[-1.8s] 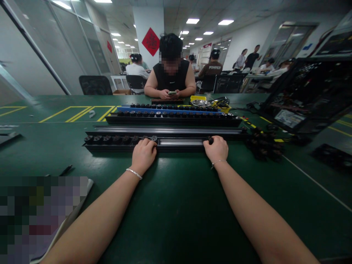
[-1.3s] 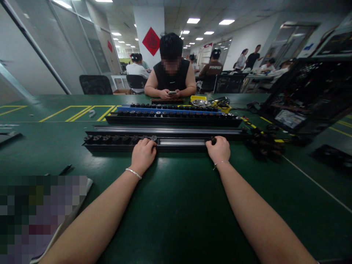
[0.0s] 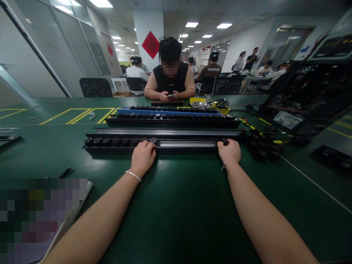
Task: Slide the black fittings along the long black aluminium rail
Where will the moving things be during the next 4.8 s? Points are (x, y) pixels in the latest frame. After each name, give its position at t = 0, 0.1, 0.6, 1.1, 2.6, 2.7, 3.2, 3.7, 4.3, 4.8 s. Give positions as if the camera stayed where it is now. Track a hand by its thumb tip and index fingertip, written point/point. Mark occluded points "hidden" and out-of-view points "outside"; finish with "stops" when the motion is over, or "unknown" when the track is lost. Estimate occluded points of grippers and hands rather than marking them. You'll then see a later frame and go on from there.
black plastic fitting: (225, 142) (225, 141) (243, 145) (245, 144) hidden hidden hidden hidden hidden hidden
black plastic fitting: (153, 141) (153, 141) (153, 141) (153, 141) (155, 140) (157, 141) (159, 140) (161, 141) (165, 141) (167, 141)
left hand: (154, 149)/(155, 148) (154, 149)/(156, 148) (154, 149)/(155, 148) (155, 150)/(156, 148) (159, 154)/(159, 144) (161, 155)/(161, 144) (162, 155)/(163, 145) (163, 156)/(165, 145) (164, 156)/(167, 146) (166, 158)/(169, 147)
right hand: (222, 142)/(223, 141) (222, 142)/(224, 141) (238, 146)/(241, 144) (241, 146)/(245, 142) (210, 142)/(211, 146) stops

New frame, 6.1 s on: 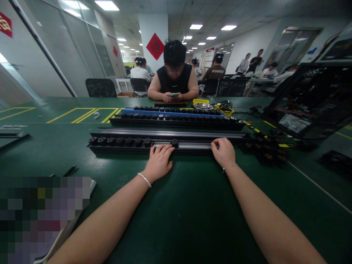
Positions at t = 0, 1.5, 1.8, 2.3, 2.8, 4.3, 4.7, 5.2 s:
black plastic fitting: (175, 142) (182, 143) (184, 143) (187, 143) (190, 143) (199, 143) (202, 143) (205, 144)
right hand: (213, 144)/(212, 145) (179, 144)/(181, 142) (181, 144)/(182, 142) (184, 144)/(185, 142) (188, 145)/(188, 142) (196, 145)/(197, 143) (199, 145)/(200, 144) (202, 146)/(204, 144)

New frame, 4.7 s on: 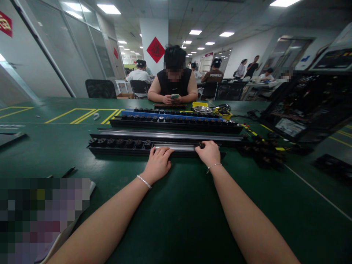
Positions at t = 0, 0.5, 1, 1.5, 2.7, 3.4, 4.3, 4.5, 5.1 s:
black plastic fitting: (201, 145) (205, 146) (208, 147) (211, 147) (217, 147) (220, 147) (226, 147) (228, 147) (243, 148)
right hand: (199, 147)/(199, 146) (202, 148)/(203, 147) (206, 148)/(207, 146) (208, 148)/(210, 146) (213, 147)/(215, 146) (216, 148)/(219, 146) (221, 148)/(225, 146) (223, 147)/(226, 146) (237, 148)/(240, 147)

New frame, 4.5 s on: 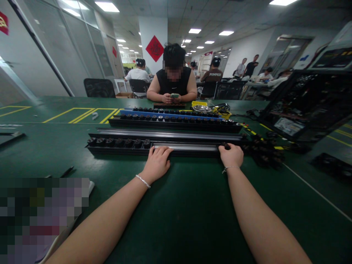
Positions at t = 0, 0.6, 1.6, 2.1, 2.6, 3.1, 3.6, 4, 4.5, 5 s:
black plastic fitting: (227, 146) (242, 147) hidden hidden hidden hidden hidden hidden hidden hidden
black plastic fitting: (146, 142) (146, 142) (146, 143) (146, 142) (149, 143) (151, 143) (152, 143) (153, 143) (156, 143) (159, 143)
left hand: (168, 161)/(173, 150) (168, 160)/(173, 150) (148, 144)/(144, 140) (148, 145)/(142, 142) (151, 146)/(147, 145) (153, 145)/(148, 146) (153, 146)/(148, 145) (154, 146)/(148, 144) (155, 146)/(150, 144) (157, 148)/(154, 145)
right hand: (222, 147)/(225, 145) (236, 148)/(239, 146) (247, 152)/(254, 149) (211, 150)/(209, 150) (209, 150)/(207, 154) stops

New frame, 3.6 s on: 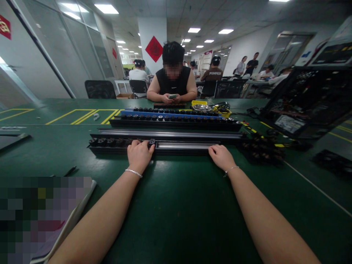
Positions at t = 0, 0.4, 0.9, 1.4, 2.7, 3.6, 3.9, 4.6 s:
black plastic fitting: (152, 142) (153, 142) (156, 142) (159, 142) (166, 143) (168, 143) stops
left hand: (154, 145)/(148, 144) (154, 145)/(149, 143) (155, 145)/(150, 143) (157, 147)/(155, 144) (162, 151)/(162, 146) (163, 154)/(164, 147) stops

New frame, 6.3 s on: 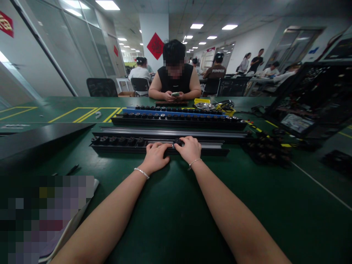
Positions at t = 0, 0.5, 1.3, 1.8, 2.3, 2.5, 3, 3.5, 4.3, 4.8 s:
black plastic fitting: (178, 142) (182, 143) (185, 143) (187, 143) (190, 143) (191, 143) (195, 143) (197, 143) (200, 144) (202, 143)
right hand: (176, 144)/(178, 140) (178, 144)/(181, 142) (182, 144)/(184, 142) (185, 144)/(186, 142) (188, 144)/(189, 142) (189, 144)/(190, 143) (192, 144)/(193, 142) (194, 144)/(195, 142) (196, 145)/(197, 142) (198, 144)/(200, 143)

